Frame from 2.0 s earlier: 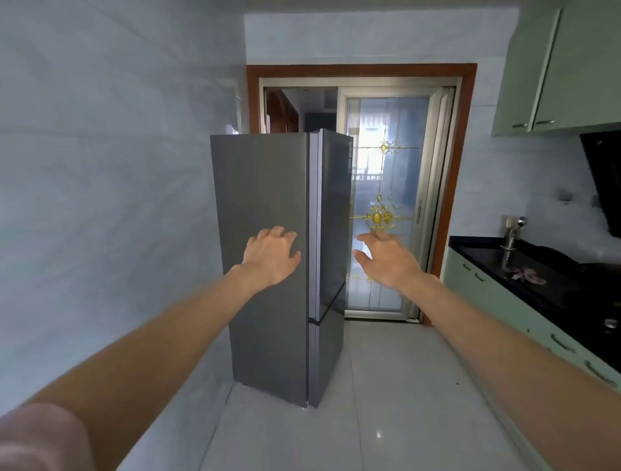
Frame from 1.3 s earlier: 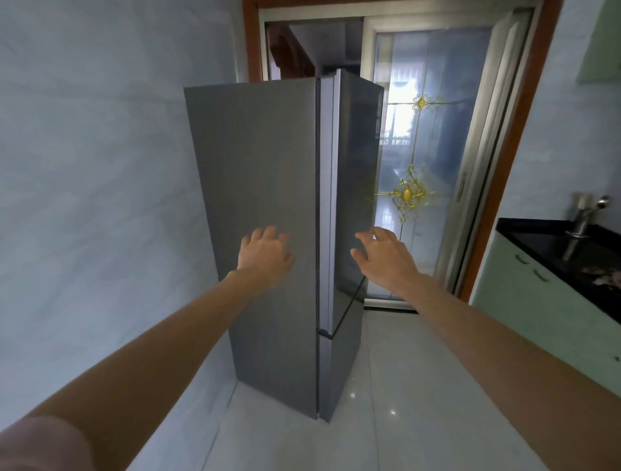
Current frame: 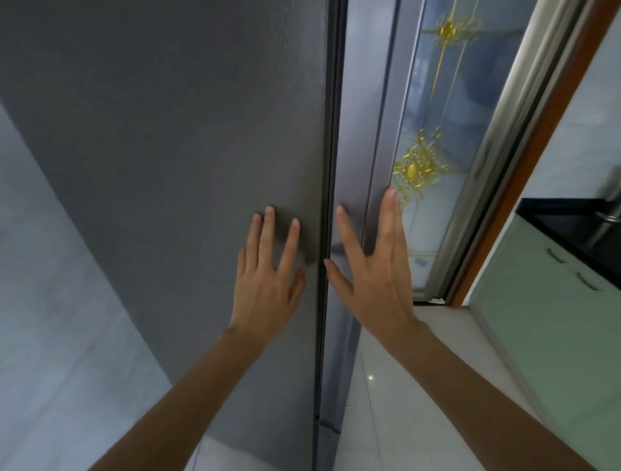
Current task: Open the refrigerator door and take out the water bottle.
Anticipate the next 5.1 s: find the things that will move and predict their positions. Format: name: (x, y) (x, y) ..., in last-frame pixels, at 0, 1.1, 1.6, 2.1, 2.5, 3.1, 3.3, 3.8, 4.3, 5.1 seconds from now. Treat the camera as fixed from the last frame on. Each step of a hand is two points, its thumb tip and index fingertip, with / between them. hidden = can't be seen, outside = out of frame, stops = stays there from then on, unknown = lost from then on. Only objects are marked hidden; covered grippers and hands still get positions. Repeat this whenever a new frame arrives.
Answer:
gray upper refrigerator door: (372, 194) (434, 205) (460, 201) (459, 193) (454, 176) (434, 165) (425, 164) stops
left hand: (298, 265)/(290, 220) (310, 263)/(294, 222) (319, 267)/(310, 227) (468, 292)/(486, 251) (523, 267)/(539, 239) (568, 242)/(576, 214) (567, 239)/(577, 209) (551, 253)/(550, 225) (445, 284)/(434, 263) (324, 223)/(309, 206)
right hand: (328, 249)/(346, 204) (390, 261)/(415, 216) (506, 273)/(545, 222) (569, 268)/outside (609, 248)/outside outside outside (617, 233)/(613, 221) (511, 259)/(501, 251) (355, 191)/(347, 183)

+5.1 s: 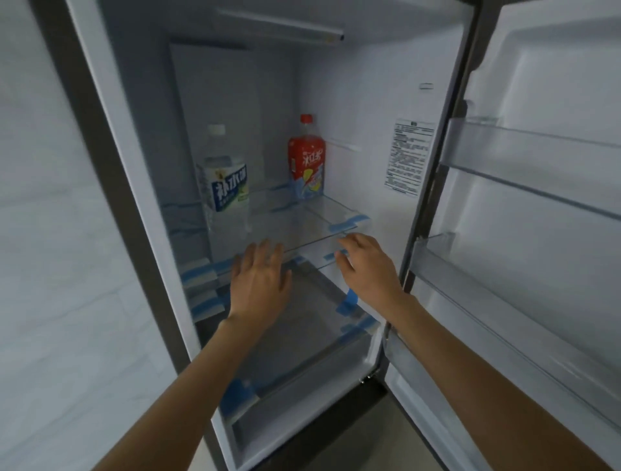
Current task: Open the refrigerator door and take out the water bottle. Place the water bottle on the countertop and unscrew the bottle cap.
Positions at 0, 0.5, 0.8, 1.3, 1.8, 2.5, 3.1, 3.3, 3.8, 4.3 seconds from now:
clear water bottle with blue label: (226, 192) (226, 192) (225, 188) (237, 192) (291, 236) outside hidden hidden hidden hidden
white bottle cap: (216, 129) (216, 129) (214, 129) (228, 132) (280, 156) outside hidden hidden hidden hidden
left hand: (283, 275)/(273, 249) (229, 210)/(203, 185) (220, 196)/(193, 175) (234, 198)/(208, 175) (286, 250)/(253, 213) outside unknown
right hand: (340, 253)/(341, 240) (260, 197)/(261, 170) (234, 186)/(236, 155) (246, 193)/(251, 163) (304, 240)/(315, 198) outside/(327, 462) unknown

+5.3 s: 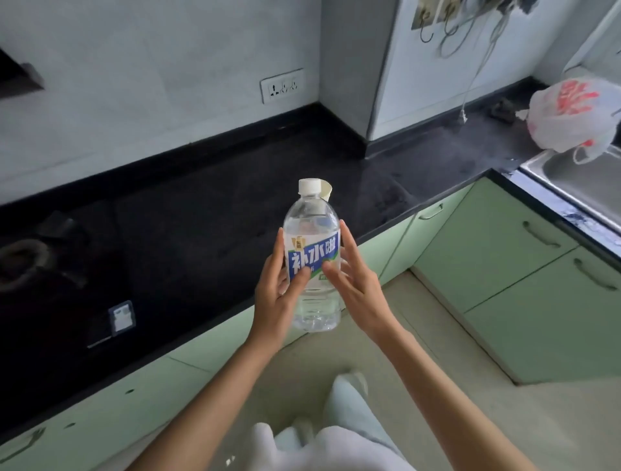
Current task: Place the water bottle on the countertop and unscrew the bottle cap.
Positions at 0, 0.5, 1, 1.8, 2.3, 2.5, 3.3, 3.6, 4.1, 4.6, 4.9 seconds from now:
clear water bottle with blue label: (312, 257) (301, 202) (290, 202) stops
white bottle cap: (310, 186) (286, 154) (279, 181) (288, 181) (286, 173) stops
left hand: (308, 266)/(284, 229) (305, 210)/(272, 179) (290, 218)/(263, 182) (301, 203)/(275, 176) (299, 205)/(280, 176) stops
right hand: (323, 261)/(338, 219) (312, 208)/(305, 177) (303, 217)/(292, 184) (303, 177)/(302, 144) (281, 180)/(285, 171) (289, 185)/(290, 177) (282, 186)/(285, 172) (288, 184)/(275, 173) (288, 182)/(275, 174) (287, 181)/(275, 173) (279, 181)/(279, 169)

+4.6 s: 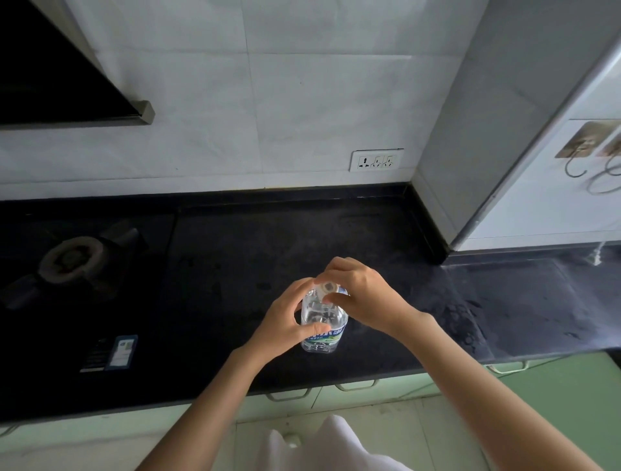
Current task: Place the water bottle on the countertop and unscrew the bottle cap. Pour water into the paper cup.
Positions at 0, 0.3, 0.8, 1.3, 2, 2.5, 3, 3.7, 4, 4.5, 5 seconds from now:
clear water bottle with blue label: (323, 320) (323, 320) (322, 320) (323, 320) (323, 321) (323, 319) (325, 319) (325, 318) (325, 318) (324, 315) (341, 322)
white bottle cap: (329, 287) (329, 287) (329, 287) (329, 286) (329, 286) (333, 281) (395, 322) (389, 329) stops
left hand: (330, 323)/(323, 281) (329, 322)/(324, 280) (329, 323)/(323, 280) (329, 323)/(322, 281) (329, 323)/(322, 280) (329, 324)/(322, 279) (330, 325)/(323, 282) (328, 326)/(322, 281) (329, 325)/(319, 278) (323, 331)/(309, 278) (341, 336)/(333, 285)
right hand: (326, 296)/(316, 282) (316, 295)/(323, 277) (316, 294)/(320, 277) (326, 297)/(315, 279) (307, 300)/(320, 270) (331, 289)/(320, 276) (387, 329)/(391, 316) (390, 340)/(399, 327) (382, 332)/(391, 310) (329, 337)/(347, 289) (343, 341)/(369, 297)

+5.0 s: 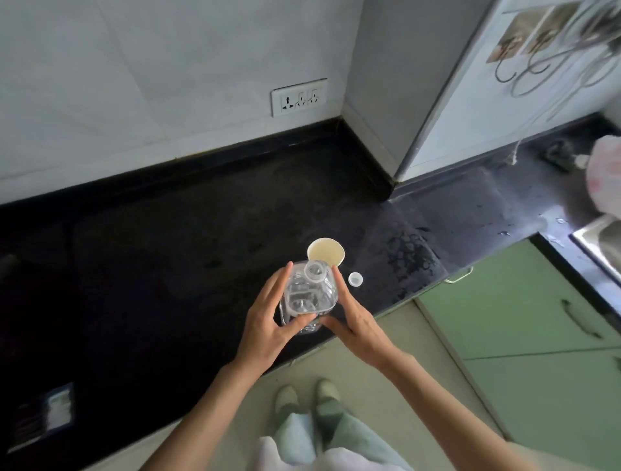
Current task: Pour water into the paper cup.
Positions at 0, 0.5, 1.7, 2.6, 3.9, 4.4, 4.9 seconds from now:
clear water bottle with blue label: (310, 296) (386, 309) (360, 326) (357, 323) (364, 322) stops
left hand: (314, 311)/(290, 259) (390, 305)/(361, 257) (347, 298)/(330, 271) (343, 290)/(332, 267) stops
right hand: (316, 312)/(332, 261) (401, 315)/(420, 271) (362, 304)/(367, 272) (360, 295)/(364, 270) (364, 294)/(369, 267) stops

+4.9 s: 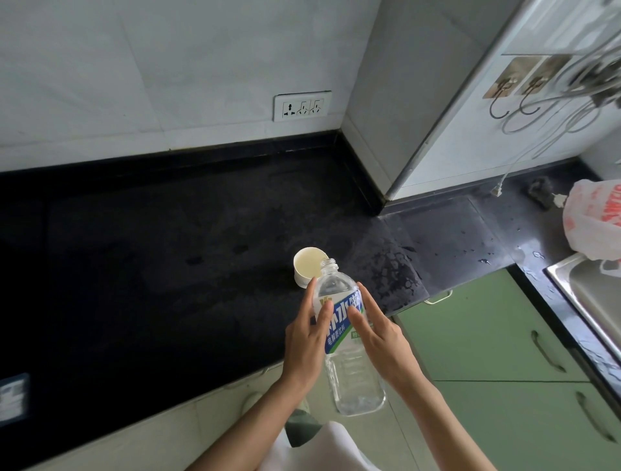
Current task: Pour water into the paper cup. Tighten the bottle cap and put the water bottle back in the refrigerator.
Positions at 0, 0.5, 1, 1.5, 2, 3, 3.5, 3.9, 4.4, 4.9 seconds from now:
clear water bottle with blue label: (345, 335) (347, 336) (347, 337) (346, 336) (346, 335) (298, 306) (267, 300) (269, 303) stops
left hand: (330, 301)/(321, 275) (330, 301)/(320, 276) (330, 303)/(319, 277) (329, 301)/(319, 276) (330, 300)/(319, 276) (294, 289)/(267, 250) (269, 307)/(247, 256) (271, 317)/(253, 267) (277, 313)/(257, 269) (276, 311)/(257, 268)
right hand: (349, 307)/(356, 280) (350, 306)/(356, 280) (351, 308)/(355, 281) (349, 306)/(354, 281) (349, 305)/(355, 279) (308, 299)/(317, 251) (280, 309)/(281, 257) (282, 317)/(284, 266) (341, 303)/(341, 287) (336, 297)/(339, 285)

